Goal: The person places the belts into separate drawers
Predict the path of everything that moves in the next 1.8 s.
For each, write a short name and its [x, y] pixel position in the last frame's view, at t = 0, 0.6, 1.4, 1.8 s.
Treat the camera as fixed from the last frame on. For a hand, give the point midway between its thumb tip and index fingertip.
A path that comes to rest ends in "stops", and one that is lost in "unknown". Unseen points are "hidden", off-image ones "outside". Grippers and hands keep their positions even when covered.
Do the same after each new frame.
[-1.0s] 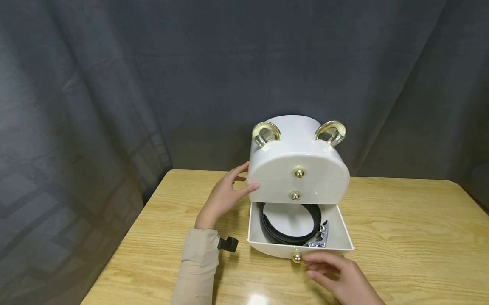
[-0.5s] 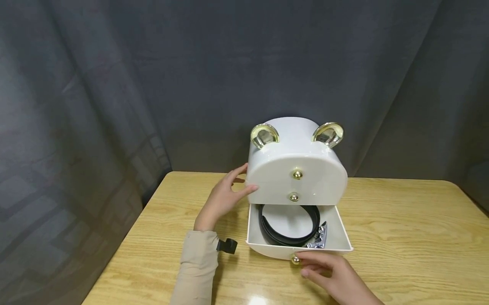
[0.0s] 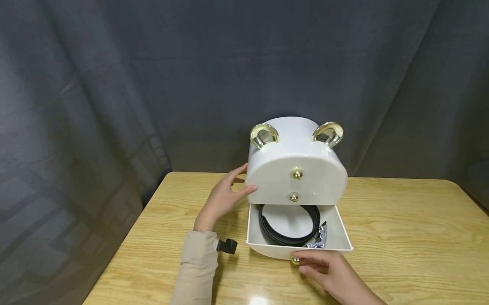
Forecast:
right hand: [298, 266] [299, 263] [299, 255] [299, 252]

